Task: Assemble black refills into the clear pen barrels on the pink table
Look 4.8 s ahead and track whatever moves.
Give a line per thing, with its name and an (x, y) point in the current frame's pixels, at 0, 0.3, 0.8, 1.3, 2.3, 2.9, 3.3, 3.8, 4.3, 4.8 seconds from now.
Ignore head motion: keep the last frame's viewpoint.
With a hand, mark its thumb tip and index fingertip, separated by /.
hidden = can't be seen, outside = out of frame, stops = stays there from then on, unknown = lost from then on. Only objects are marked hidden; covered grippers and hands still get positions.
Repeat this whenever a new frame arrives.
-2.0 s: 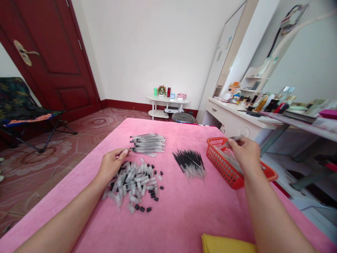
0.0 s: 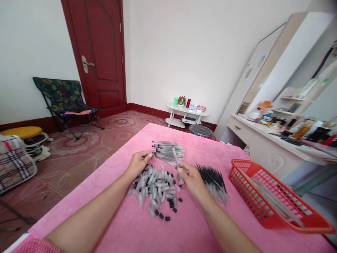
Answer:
clear pen barrel: (176, 160) (173, 165) (148, 152) (166, 165) (173, 171) (172, 172) (172, 174) (171, 174) (172, 176) (169, 171)
left hand: (154, 155)/(156, 156) (174, 166)/(178, 161) (154, 151)/(154, 153) (170, 163)/(170, 162) (167, 173)/(172, 170) (165, 173)/(171, 171) (166, 174)/(171, 172) (167, 175)/(171, 172) (167, 175)/(171, 175) (162, 171)/(164, 173)
right hand: (178, 168)/(176, 170) (177, 173)/(174, 181) (175, 184)/(178, 193) (179, 175)/(175, 172) (187, 175)/(186, 177) (186, 176)/(184, 179) (184, 178)/(184, 179) (184, 178)/(183, 183) (187, 180)/(184, 181) (188, 179)/(187, 179)

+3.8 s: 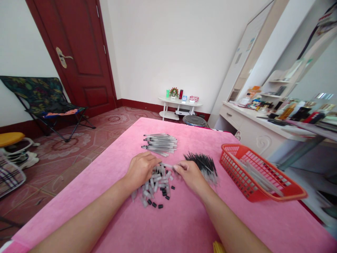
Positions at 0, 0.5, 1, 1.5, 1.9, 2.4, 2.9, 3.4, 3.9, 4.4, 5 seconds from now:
clear pen barrel: (162, 164) (163, 166) (160, 162) (161, 164) (154, 159) (168, 168) (213, 146) (252, 167) hidden hidden hidden
clear pen barrel: hidden hidden hidden hidden hidden hidden hidden hidden (159, 152) (156, 152) (166, 157)
black pen refill: hidden hidden hidden (179, 167) (211, 160) hidden hidden hidden hidden hidden hidden
left hand: (157, 165)/(162, 163) (158, 166)/(162, 166) (153, 162)/(156, 164) (154, 162)/(156, 164) (149, 159)/(153, 159) (161, 167)/(164, 167) (146, 149)/(147, 145) (134, 149)/(135, 149) (134, 149)/(136, 149) (134, 149)/(136, 149) (155, 157)/(160, 148)
right hand: (174, 167)/(174, 172) (178, 168)/(175, 169) (179, 167)/(178, 167) (179, 167)/(179, 171) (215, 161)/(218, 165) (177, 173)/(176, 165) (219, 152)/(217, 152) (246, 156)/(251, 158) (172, 157)/(170, 155) (167, 156)/(168, 155) (175, 165)/(178, 171)

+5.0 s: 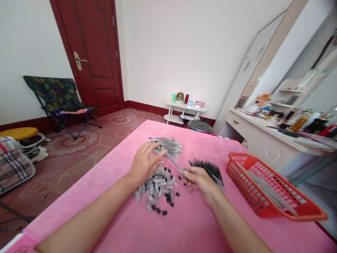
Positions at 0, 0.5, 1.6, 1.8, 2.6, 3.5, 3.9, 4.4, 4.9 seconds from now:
clear pen barrel: (173, 162) (170, 173) (158, 154) (164, 161) (165, 163) (164, 164) (165, 165) (164, 165) (162, 163)
left hand: (162, 161)/(168, 152) (169, 174)/(175, 172) (155, 146)/(154, 147) (161, 151)/(161, 152) (164, 156)/(162, 155) (164, 157)/(161, 156) (165, 158)/(162, 157) (166, 158)/(162, 158) (161, 155)/(159, 156)
right hand: (182, 171)/(184, 178) (179, 177)/(180, 184) (177, 176)/(174, 176) (178, 171)/(176, 180) (177, 176)/(177, 182) (176, 176)/(176, 176) (175, 181)/(177, 180) (175, 178)/(175, 181) (173, 183)/(175, 180)

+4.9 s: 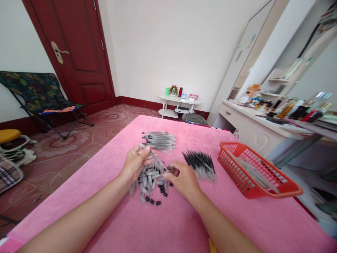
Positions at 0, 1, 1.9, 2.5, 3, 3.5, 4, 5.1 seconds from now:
clear pen barrel: (154, 156) (162, 160) (252, 155) (244, 159) (245, 165) hidden hidden hidden
clear pen barrel: hidden hidden hidden hidden hidden hidden (155, 147) (166, 154)
left hand: (152, 148)/(151, 150) (161, 152)/(161, 153) (135, 147)/(134, 145) (136, 148)/(135, 146) (137, 148)/(135, 146) (139, 147)/(137, 147) (139, 147)/(137, 147) (147, 150)/(152, 143)
right hand: (166, 175)/(168, 171) (171, 172)/(168, 158) (254, 152)/(254, 151) (246, 162)/(247, 162) (253, 169)/(251, 167) (204, 155)/(201, 151) (166, 154)/(165, 150) (176, 160)/(175, 164)

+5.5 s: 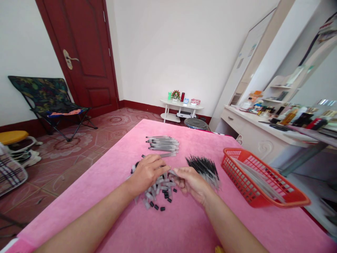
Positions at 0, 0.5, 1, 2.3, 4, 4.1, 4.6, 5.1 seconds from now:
clear pen barrel: (167, 169) (161, 169) (144, 148) (161, 161) (149, 152) (150, 153) (168, 165) (255, 171)
black pen refill: hidden hidden hidden hidden (198, 162) (204, 167) hidden hidden
left hand: (165, 172)/(172, 169) (162, 172)/(166, 175) (147, 143)/(146, 142) (159, 154)/(159, 154) (144, 147)/(145, 147) (146, 148)/(147, 148) (167, 161)/(169, 160) (155, 154)/(158, 155)
right hand: (174, 171)/(175, 179) (172, 175)/(169, 176) (178, 172)/(175, 168) (173, 171)/(172, 173) (207, 166)/(212, 172) (214, 169)/(221, 175) (176, 177)/(172, 168) (252, 165)/(256, 164)

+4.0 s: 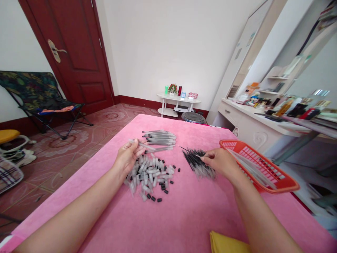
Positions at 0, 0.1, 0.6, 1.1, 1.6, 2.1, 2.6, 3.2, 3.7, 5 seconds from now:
clear pen barrel: (144, 146) (146, 147) (163, 158) (249, 161) hidden hidden hidden hidden hidden hidden
clear pen barrel: (160, 149) (160, 149) (160, 149) (160, 149) (160, 149) (158, 149) (160, 148) (159, 164) (148, 145) (157, 152)
black pen refill: (194, 154) (200, 159) hidden hidden hidden hidden hidden hidden hidden hidden
left hand: (139, 141)/(140, 142) (141, 142)/(142, 143) (162, 154)/(165, 153) (151, 148)/(154, 149) (149, 154)/(151, 155) (148, 153)/(150, 152) (149, 150)/(153, 144) (160, 165)/(165, 163) (147, 147)/(150, 149) (154, 147)/(150, 146)
right hand: (203, 158)/(207, 163) (209, 161)/(216, 166) (172, 170)/(168, 161) (246, 155)/(251, 154) (207, 152)/(206, 151) (174, 155)/(167, 150) (175, 152)/(172, 151) (164, 169)/(167, 176) (170, 167)/(170, 166) (168, 159)/(168, 165)

